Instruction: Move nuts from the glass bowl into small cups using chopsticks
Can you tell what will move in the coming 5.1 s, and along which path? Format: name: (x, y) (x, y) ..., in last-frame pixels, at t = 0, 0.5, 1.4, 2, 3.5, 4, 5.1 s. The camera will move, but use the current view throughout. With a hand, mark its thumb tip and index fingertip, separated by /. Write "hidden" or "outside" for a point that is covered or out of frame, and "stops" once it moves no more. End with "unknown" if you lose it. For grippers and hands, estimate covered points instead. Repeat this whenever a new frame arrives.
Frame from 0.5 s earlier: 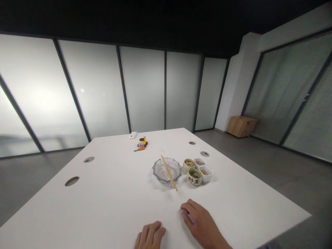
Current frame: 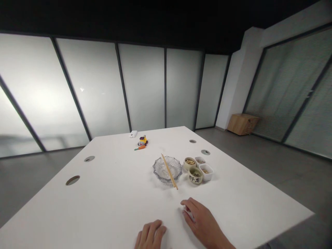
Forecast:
pair of wooden chopsticks: (170, 172) (170, 172) (215, 161) (225, 179) (213, 168) (237, 187) (212, 166)
green ceramic cup with lettering: (196, 176) (196, 176) (196, 176) (197, 175) (160, 159) (164, 161) (142, 162)
white square cup: (206, 172) (206, 172) (206, 172) hidden hidden (205, 171) (183, 161)
right hand: (187, 210)/(181, 207) (177, 185)/(165, 174) (204, 164)/(199, 164) (195, 178)/(195, 166) (192, 164)/(192, 156) (203, 174)/(206, 165) (189, 167)/(184, 156)

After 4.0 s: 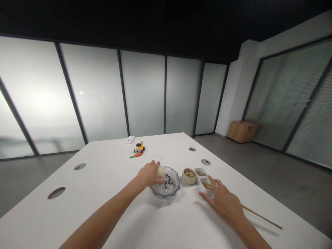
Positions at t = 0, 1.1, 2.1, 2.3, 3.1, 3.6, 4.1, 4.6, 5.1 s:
pair of wooden chopsticks: (243, 207) (214, 181) (211, 164) (236, 187) (234, 177) (222, 163) (183, 159) (185, 157) (194, 161)
green ceramic cup with lettering: (161, 172) (137, 173) (141, 175) stops
white square cup: (206, 186) (182, 175) (179, 162) (206, 177) (205, 195) stops
white square cup: (201, 174) (201, 174) (201, 174) (201, 174) (201, 171) (194, 158) (165, 166) (166, 160) (203, 161)
left hand: (161, 181)/(159, 170) (140, 170)/(134, 169) (144, 176)/(137, 172) stops
right hand: (203, 189)/(207, 178) (188, 180)/(183, 167) (185, 168)/(183, 157) (206, 177)/(211, 169) (202, 178)/(197, 168) (195, 165)/(192, 154) (169, 167)/(164, 166) (170, 167)/(163, 164) (202, 165)/(204, 159)

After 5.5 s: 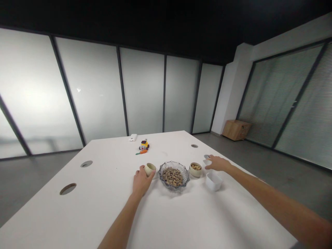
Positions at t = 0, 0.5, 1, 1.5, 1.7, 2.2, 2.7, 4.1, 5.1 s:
pair of wooden chopsticks: (207, 159) (216, 163) (205, 147) (184, 151) (182, 151) (180, 150) (187, 151) (229, 171) (135, 174)
green ceramic cup with lettering: (149, 169) (150, 170) (150, 169) (150, 170) (151, 170) (151, 170) (151, 170) (142, 174) (92, 197)
green ceramic cup with lettering: (196, 169) (195, 170) (185, 159) (166, 160) (165, 160) (165, 158) (169, 161) (201, 165) (110, 184)
left hand: (152, 171)/(145, 168) (152, 171)/(146, 168) (153, 171)/(145, 167) (153, 171)/(147, 168) (154, 171)/(147, 167) (154, 171)/(146, 168) (154, 171)/(147, 167) (145, 174)/(137, 170) (96, 195)/(88, 193)
right hand: (206, 168)/(207, 159) (199, 179)/(192, 166) (194, 167)/(185, 156) (173, 161)/(171, 162) (172, 161)/(170, 162) (171, 159)/(169, 161) (175, 163)/(172, 163) (197, 172)/(195, 156) (108, 194)/(113, 180)

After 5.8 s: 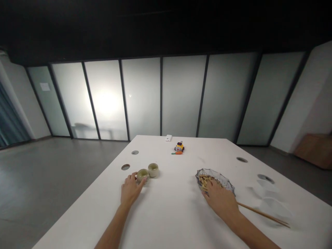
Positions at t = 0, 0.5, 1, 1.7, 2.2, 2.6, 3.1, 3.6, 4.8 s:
pair of wooden chopsticks: (243, 205) (215, 198) (194, 193) outside (196, 216) (229, 217) (234, 225) (290, 218) (193, 205)
scalloped glass bowl: (214, 183) (201, 182) (174, 175) stops
green ceramic cup with lettering: (143, 176) (147, 179) (146, 178) (150, 180) stops
white square cup: (275, 211) (275, 211) (275, 211) (264, 208) (166, 213) (127, 173) (141, 167) stops
white square cup: (266, 189) (266, 189) (266, 189) (266, 189) (266, 189) (266, 189) (266, 189) hidden (162, 194)
left hand: (144, 178)/(139, 175) (147, 181)/(143, 176) (146, 181)/(142, 176) (136, 175)/(134, 171) (169, 227)/(166, 195) (131, 175)/(122, 165) (140, 170)/(134, 163) (141, 173)/(137, 168) (164, 199)/(158, 179)
right hand: (207, 189)/(206, 187) (194, 188)/(190, 188) (175, 190)/(170, 183) (252, 205)/(252, 201) (164, 218)/(163, 197) (196, 205)/(190, 197) (201, 210)/(197, 206) (240, 186)/(243, 180) (172, 209)/(165, 202)

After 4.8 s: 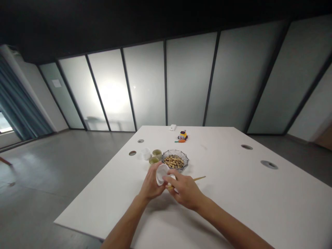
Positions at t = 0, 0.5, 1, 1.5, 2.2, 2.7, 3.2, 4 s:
pair of wooden chopsticks: (188, 182) (186, 187) (173, 156) (170, 159) stops
white square cup: (162, 174) (139, 162) stops
left hand: (165, 178)/(159, 162) (142, 165)/(134, 157) (145, 165)/(135, 156) (144, 163)/(135, 156) (191, 205)/(190, 191) (188, 200)/(189, 188) (186, 196)/(187, 187) (166, 166)/(168, 179)
right hand: (171, 185)/(165, 180) (172, 199)/(174, 195) (171, 168)/(169, 169) (176, 177)/(169, 163) (200, 197)/(196, 186) (199, 195)/(196, 185) (201, 192)/(197, 185) (206, 192)/(202, 189)

